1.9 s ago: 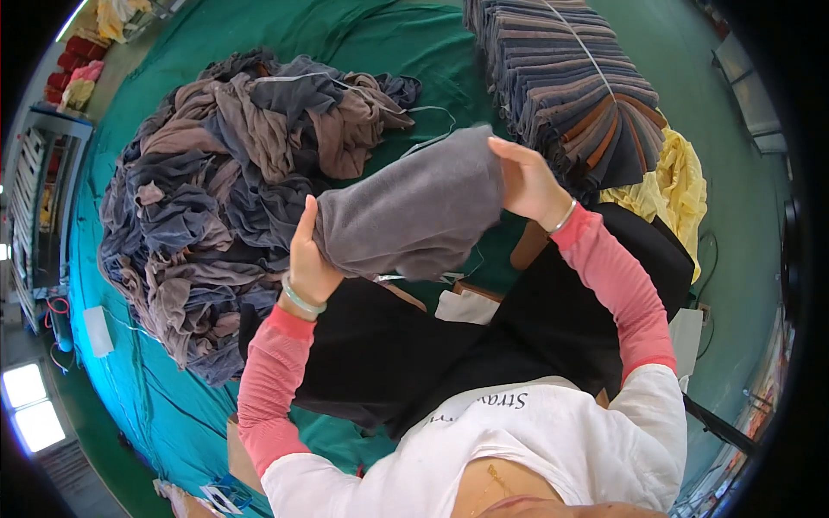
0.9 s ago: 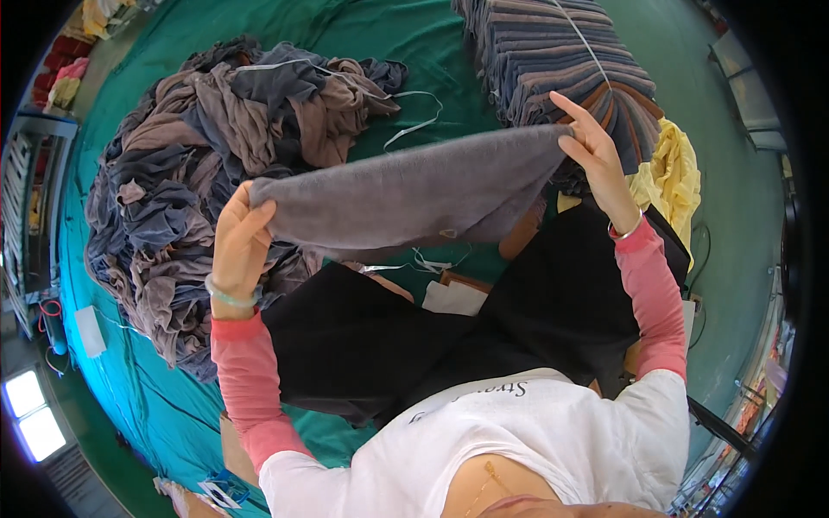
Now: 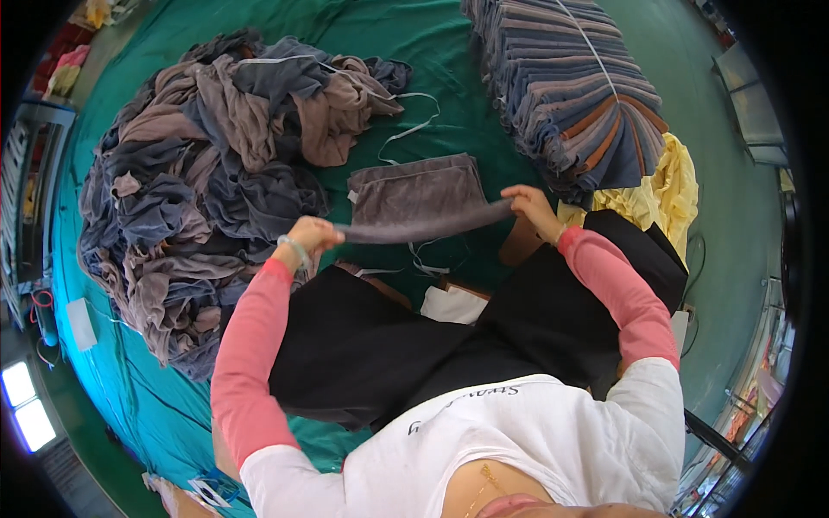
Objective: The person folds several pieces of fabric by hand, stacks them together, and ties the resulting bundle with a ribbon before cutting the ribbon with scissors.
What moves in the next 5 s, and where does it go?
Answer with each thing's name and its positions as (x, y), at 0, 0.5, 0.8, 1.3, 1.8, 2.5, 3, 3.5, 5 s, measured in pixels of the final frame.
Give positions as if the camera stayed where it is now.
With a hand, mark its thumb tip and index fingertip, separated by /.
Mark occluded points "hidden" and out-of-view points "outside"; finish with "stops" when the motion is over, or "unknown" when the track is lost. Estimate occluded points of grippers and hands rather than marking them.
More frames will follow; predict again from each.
dark blue-gray cloth: hidden hidden hidden (217, 163) (229, 188) (337, 202) (372, 186) (410, 193) (409, 199)
left hand: (342, 240)/(337, 241) (274, 210)/(266, 191) (260, 217)/(261, 209) (187, 187)/(181, 178) (178, 203)/(161, 183) (289, 225)/(295, 180) (268, 176)/(292, 168) (296, 167)/(295, 160) (270, 238)/(267, 229)
right hand: (513, 209)/(502, 198) (251, 300)/(238, 295) outside/(223, 515) (293, 436)/(295, 446) (310, 184)/(265, 160) (394, 165)/(370, 139) (488, 188)/(464, 175) (538, 125)/(542, 134) (627, 491)/(617, 503)

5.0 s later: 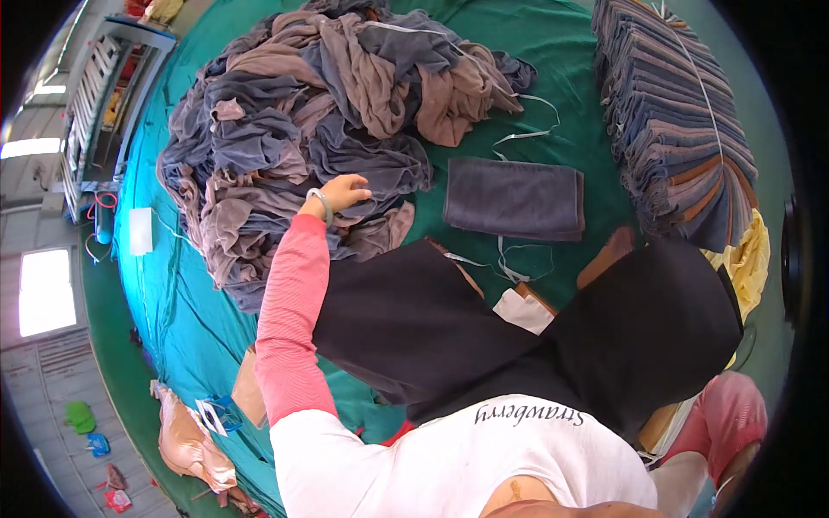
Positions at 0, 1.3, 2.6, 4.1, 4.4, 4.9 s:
dark blue-gray cloth: (356, 155) (377, 164) (327, 128) (586, 207) (550, 152) (540, 207)
left hand: (369, 195)/(367, 185) (374, 170)/(374, 163) (274, 133)/(277, 92) (405, 154)/(426, 157) (418, 101)/(416, 86) (428, 231)/(441, 227)
right hand: outside (664, 471)/(695, 461) (600, 454)/(627, 474) (672, 192)/(653, 182) (648, 134)/(643, 129) (601, 232)/(610, 252)

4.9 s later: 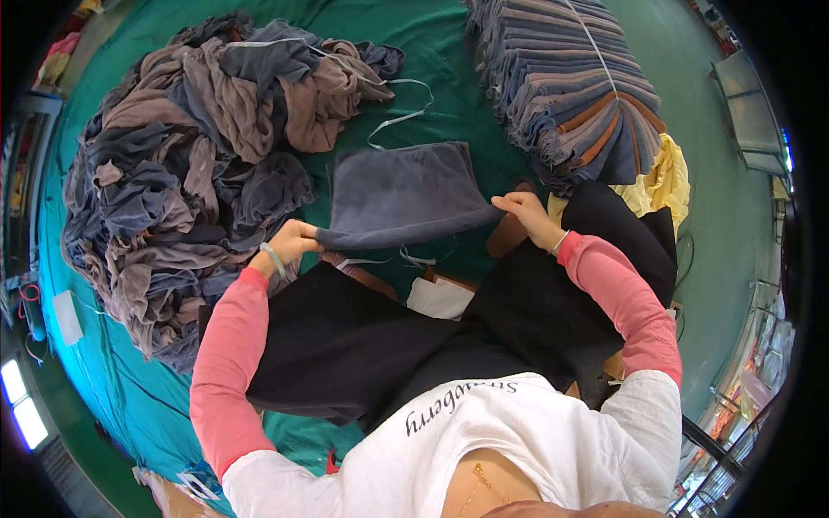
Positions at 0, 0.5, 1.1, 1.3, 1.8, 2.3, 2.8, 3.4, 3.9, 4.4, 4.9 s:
dark blue-gray cloth: (404, 201) (438, 181) (438, 181) (438, 181) (438, 181) (438, 181) (438, 181) (438, 181) hidden hidden hidden
dark blue-gray cloth: hidden (245, 201) (260, 173) (318, 210) (272, 219) (343, 206) (402, 219) (401, 149) (392, 201) (378, 200) (378, 200)
left hand: (318, 245)/(330, 238) (279, 208)/(254, 189) (211, 177)/(224, 156) (295, 200)/(293, 170) (239, 168)/(256, 151) (285, 201)/(308, 168) (290, 199)/(303, 182) (276, 147)/(280, 134) (309, 230)/(315, 222) (236, 264)/(226, 237) (294, 181)/(288, 178)
right hand: (494, 196)/(509, 212) (473, 179)/(470, 176) (373, 187)/(377, 135) (348, 183)/(333, 146) (352, 228)/(338, 202) (489, 124)/(456, 119) (584, 160)/(562, 152) (546, 109)/(535, 105) (492, 186)/(487, 193) (483, 187)/(478, 182) (420, 199)/(413, 184)

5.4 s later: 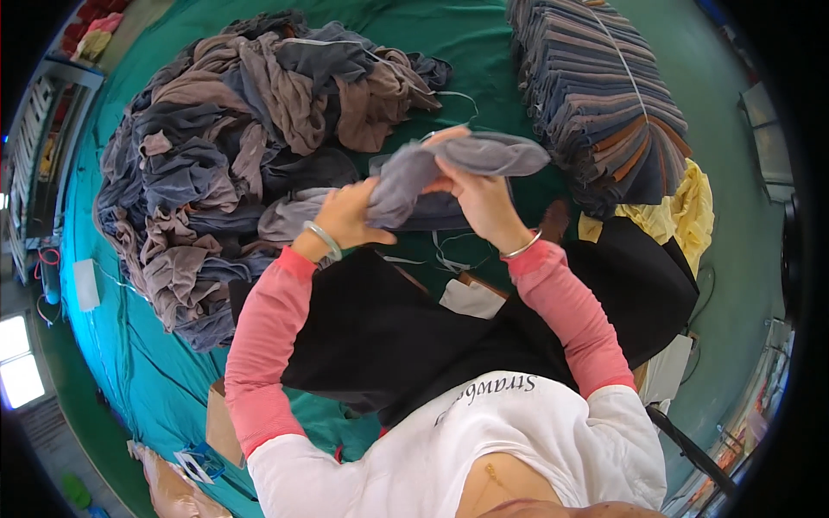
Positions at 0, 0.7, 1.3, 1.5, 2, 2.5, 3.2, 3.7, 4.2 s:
gray-mauve cloth: (408, 179) (428, 198) (453, 128) (456, 120) (441, 182) (440, 175) stops
pinkish-brown cloth: hidden hidden hidden hidden hidden (314, 229) (389, 213) (379, 200) (382, 177)
dark blue-gray cloth: (315, 171) (315, 171) (315, 171) (315, 171) (315, 171) (315, 171) (317, 180) (353, 173) (353, 173)
left hand: (391, 237)/(388, 186) (376, 175)/(391, 161) (333, 100)/(333, 87) (333, 138)/(339, 120) (358, 188)/(357, 179) (342, 220)/(339, 210) (377, 205)/(361, 208) (366, 240)/(363, 181) (336, 158)/(366, 143)
right hand: (444, 162)/(429, 143) (513, 166)/(487, 163) (586, 109)/(583, 109) (584, 127)/(585, 140) (524, 168)/(530, 172) (494, 235)/(493, 212) (427, 228)/(424, 189) (378, 192)/(380, 174) (445, 197)/(423, 160)

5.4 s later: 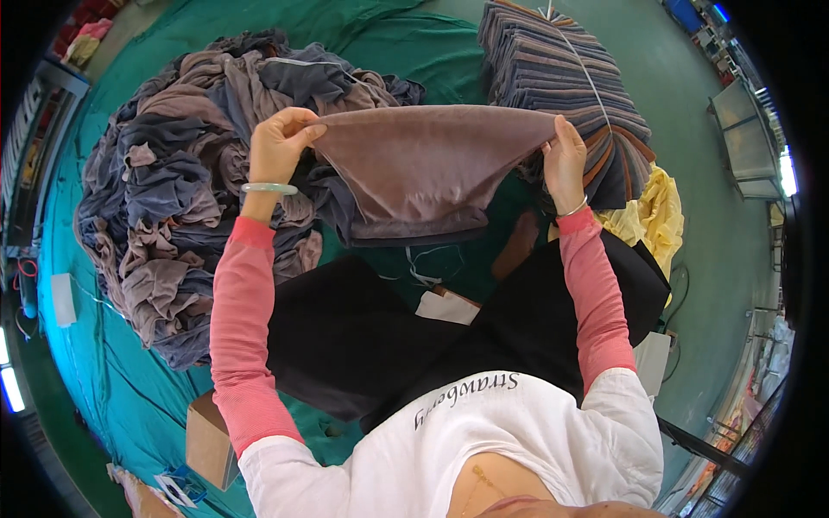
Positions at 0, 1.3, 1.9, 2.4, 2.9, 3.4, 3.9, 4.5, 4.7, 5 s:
pinkish-brown cloth: (425, 158) (415, 214) (411, 204) stops
dark blue-gray cloth: (332, 205) (332, 205) (332, 205) (332, 205) (324, 181) (313, 171) (381, 168) (463, 203) (474, 198) (482, 199)
left hand: (322, 131)/(318, 122) (329, 254)/(328, 246) (323, 216)/(325, 206) (324, 198)/(314, 206) (292, 160)/(290, 171) (277, 154)/(280, 153) (196, 188)/(216, 166) (344, 193)/(380, 195) (353, 205)/(370, 193) (324, 197)/(321, 153)
right hand: (564, 123)/(554, 121) (511, 211)/(509, 223) (477, 211)/(474, 208) (453, 221)/(445, 220) (451, 224)/(443, 222) (462, 223)/(454, 221) (377, 233)/(371, 180) (551, 153)/(535, 164) (574, 174)/(557, 177) (615, 187)/(597, 173)

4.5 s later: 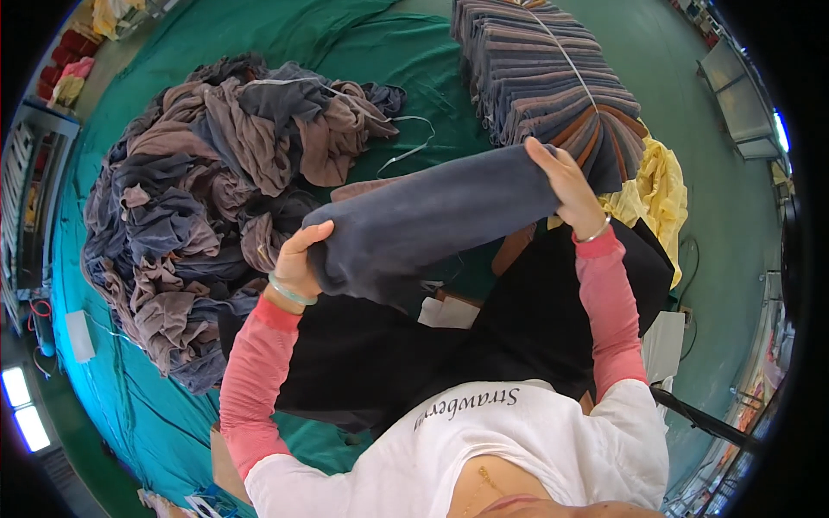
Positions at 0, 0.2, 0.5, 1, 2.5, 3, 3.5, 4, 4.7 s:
dark blue-gray cloth: (427, 218) (439, 210) (441, 215) (406, 145) (391, 210) stops
gray-mauve cloth: hidden hidden hidden hidden (269, 214) (258, 221) (388, 215) (447, 210) (410, 154)
left hand: (321, 216)/(358, 212) (329, 228)/(347, 212) (297, 226)/(292, 182) (277, 170)/(271, 160) (258, 201)/(255, 203) (228, 207)/(240, 181) (312, 185)/(367, 181) (335, 216)/(358, 205) (274, 171)/(277, 151)
right hand: (527, 145)/(513, 158) (555, 164)/(539, 169) (601, 172)/(580, 159) (546, 112)/(544, 111) (450, 244)/(445, 214) (335, 249)/(315, 202) (441, 160)/(423, 173) (595, 175)/(569, 170) (566, 121)/(554, 124)

